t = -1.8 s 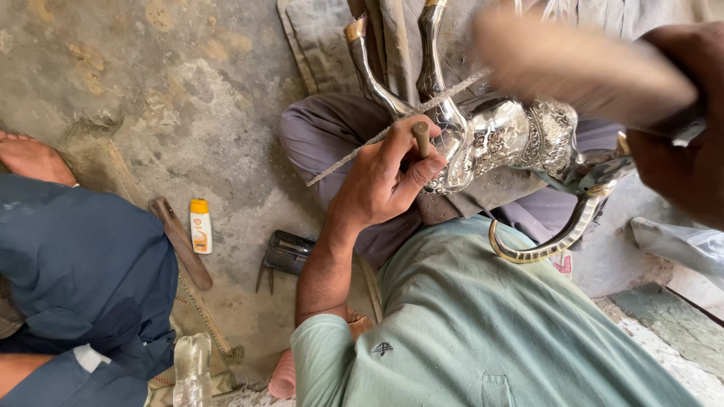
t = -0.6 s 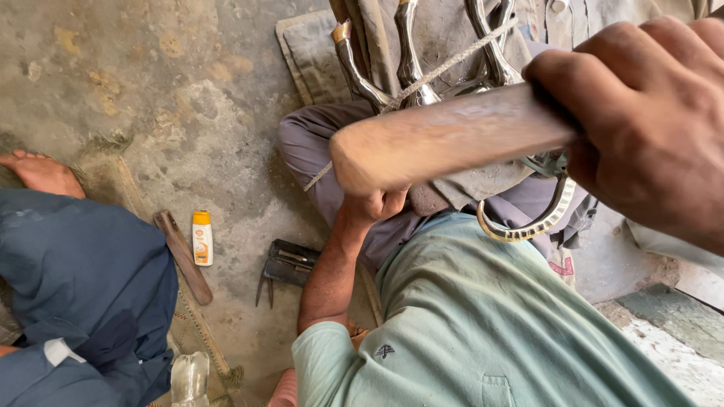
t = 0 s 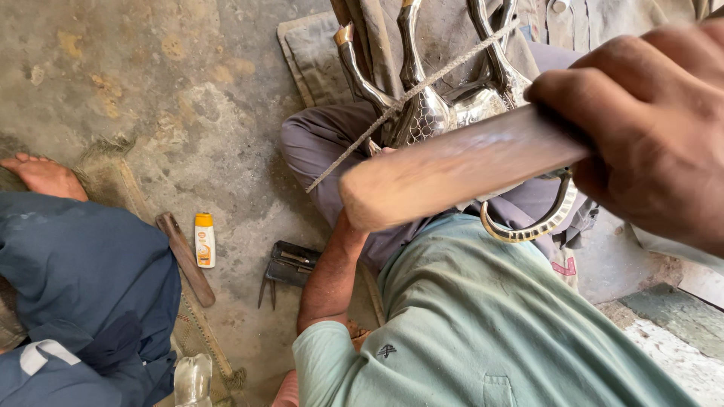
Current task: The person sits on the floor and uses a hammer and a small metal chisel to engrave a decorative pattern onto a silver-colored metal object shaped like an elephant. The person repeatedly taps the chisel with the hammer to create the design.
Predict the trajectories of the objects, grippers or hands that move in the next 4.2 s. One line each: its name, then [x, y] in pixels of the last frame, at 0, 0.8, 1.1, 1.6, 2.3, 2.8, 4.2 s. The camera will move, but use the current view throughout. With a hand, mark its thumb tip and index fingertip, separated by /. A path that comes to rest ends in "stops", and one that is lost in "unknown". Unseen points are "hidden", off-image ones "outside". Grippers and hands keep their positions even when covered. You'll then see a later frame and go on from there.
wooden mallet stick: [486, 156] [510, 152] [504, 184] [514, 172] [531, 105] [645, 93] [632, 96]
small metal chisel: hidden hidden hidden hidden [395, 160] [339, 187] [385, 137]
left hand: [415, 181]/[405, 162] [413, 181]/[409, 164] [421, 182]/[416, 167] [421, 189]/[414, 165] [407, 167]/[401, 147] [352, 179]/[331, 171] [412, 128]/[374, 104]
right hand: [549, 135]/[538, 96] [561, 149]/[554, 109] [557, 150]/[556, 112] [559, 144]/[566, 109] [589, 121]/[607, 95] [611, 117]/[620, 114] [610, 108]/[617, 104]

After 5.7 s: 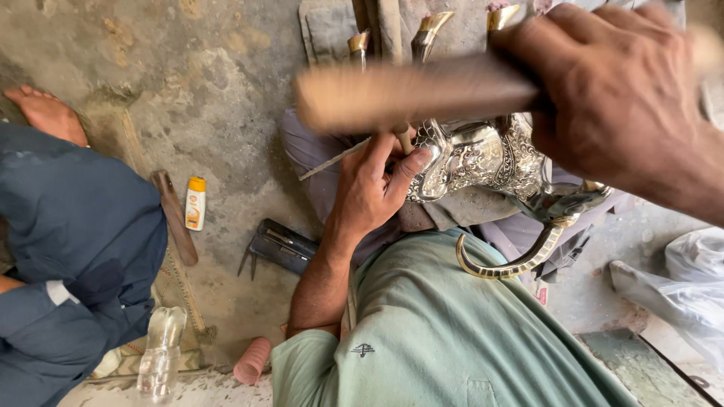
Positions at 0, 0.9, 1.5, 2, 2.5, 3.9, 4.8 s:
wooden mallet stick: [481, 86] [474, 102] [470, 104] [468, 101] [555, 43] [535, 95] [554, 62]
left hand: [426, 153]/[410, 133] [429, 160]/[418, 141] [431, 161]/[418, 147] [418, 155]/[405, 149] [426, 159]/[422, 124] [425, 160]/[423, 135] [420, 153]/[413, 119]
right hand: [534, 83]/[515, 51] [548, 102]/[523, 69] [539, 110]/[518, 70] [554, 103]/[522, 59] [567, 96]/[566, 40] [584, 100]/[561, 48] [619, 74]/[596, 45]

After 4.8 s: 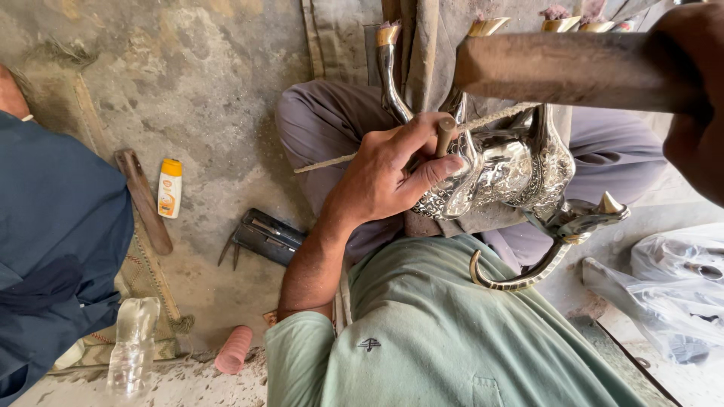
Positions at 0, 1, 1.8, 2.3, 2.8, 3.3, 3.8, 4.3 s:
wooden mallet stick: [600, 72] [668, 43] [581, 102] [614, 95] [589, 99] [668, 84] [664, 69] [620, 61]
small metal chisel: [443, 140] [452, 144] [445, 144] [450, 135] [438, 142] [391, 132] [455, 112] [466, 118]
left hand: [457, 164]/[452, 123] [457, 172]/[463, 135] [457, 171]/[464, 138] [452, 165]/[465, 129] [449, 169]/[447, 137] [429, 154]/[396, 113] [473, 146]/[461, 101] [481, 149]/[469, 117]
right hand: [667, 97]/[653, 62] [602, 111]/[621, 41] [618, 115]/[622, 83] [646, 123]/[636, 85] [646, 126]/[647, 77] [639, 122]/[646, 64] [647, 109]/[670, 36] [672, 86]/[674, 12]

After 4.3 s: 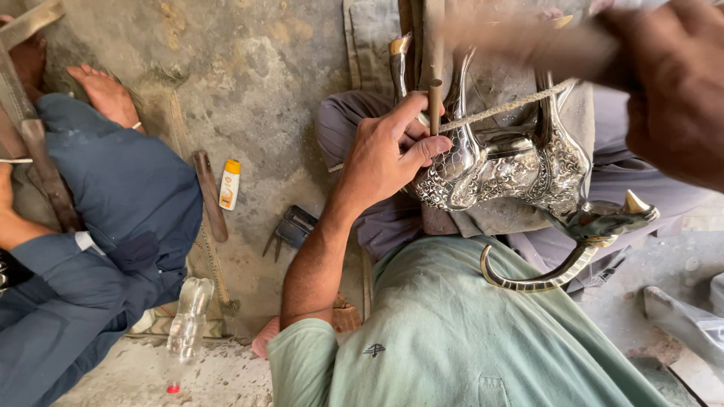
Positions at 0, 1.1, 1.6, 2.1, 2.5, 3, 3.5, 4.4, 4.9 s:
wooden mallet stick: [571, 51] [557, 66] [579, 74] [575, 67] [605, 54] [576, 77] [580, 68] [591, 103] [564, 115]
small metal chisel: [434, 113] [435, 123] [435, 131] [443, 132] [443, 132] [446, 135] [447, 137] [450, 143] [450, 143]
left hand: [449, 140]/[438, 112] [450, 149]/[439, 118] [451, 154]/[439, 123] [456, 156]/[443, 127] [456, 158]/[446, 124] [459, 160]/[451, 124] [457, 163]/[452, 128] [459, 172]/[458, 126] [459, 171]/[454, 130]
right hand: [634, 71]/[606, 1] [628, 92]/[610, 43] [655, 95]/[624, 37] [641, 83]/[604, 26] [640, 81]/[600, 34] [623, 104]/[608, 40] [599, 120]/[609, 59] [605, 137]/[610, 101] [606, 145]/[606, 113]

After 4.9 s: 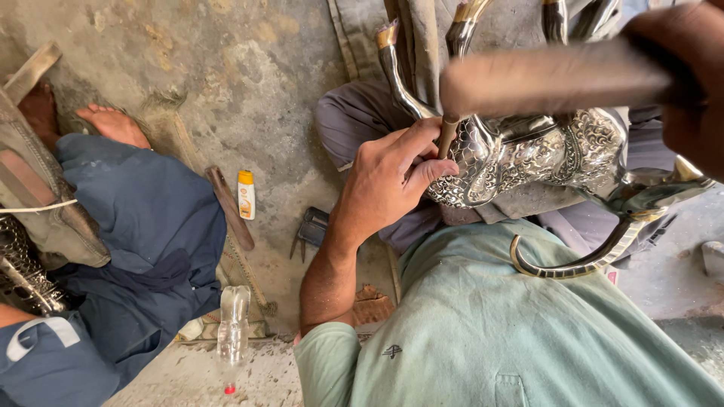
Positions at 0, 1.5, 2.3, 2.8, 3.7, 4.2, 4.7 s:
wooden mallet stick: [588, 77] hidden outside outside [722, 135] outside [720, 76]
small metal chisel: [446, 138] [408, 160] [402, 220] [428, 197] [462, 90] [516, 73] [512, 73]
left hand: [459, 168]/[448, 123] [428, 171]/[414, 150] [433, 226]/[404, 209] [456, 198]/[423, 179] [487, 105]/[463, 62] [514, 105]/[536, 39] [513, 109]/[533, 44]
right hand: [644, 107]/[640, 69] [706, 148]/outside [683, 166]/[704, 154] [680, 165]/[690, 155] [668, 164]/[700, 141] [698, 141]/[701, 133] [673, 132]/[713, 74]

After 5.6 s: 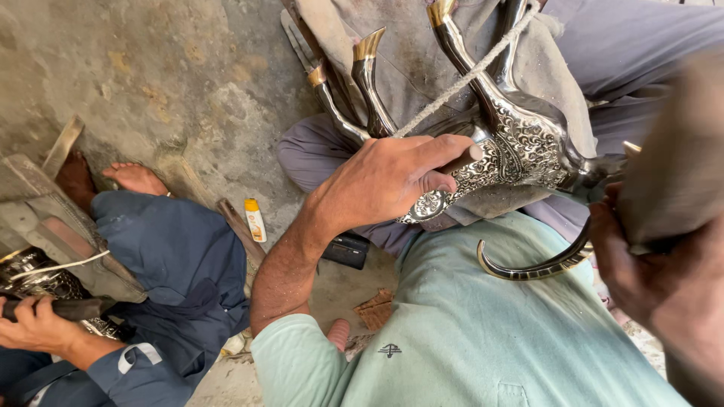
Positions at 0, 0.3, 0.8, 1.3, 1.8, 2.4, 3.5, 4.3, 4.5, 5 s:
wooden mallet stick: [679, 164] [666, 190] [633, 205] [617, 223] [573, 257] [606, 241] [537, 145] [385, 180] [374, 194] [375, 190]
small metal chisel: [462, 161] [476, 172] [474, 186] [473, 203] [476, 223] [451, 186] hidden hidden hidden hidden
left hand: [459, 187]/[472, 141] [454, 190]/[483, 152] [446, 200]/[480, 175] [442, 207]/[483, 190] [450, 218]/[497, 210] [431, 199]/[454, 184] [432, 187]/[420, 162] [382, 188]/[366, 186] [378, 189]/[365, 190] [390, 180]/[382, 188]
right hand: [616, 229]/[619, 170] [592, 248]/[631, 189] [591, 273]/[636, 216] [584, 280]/[627, 232] [582, 291]/[620, 262] [607, 280]/[637, 243] [632, 165]/[610, 112] [494, 167]/[409, 123] [457, 156]/[390, 128] [458, 175]/[390, 139]

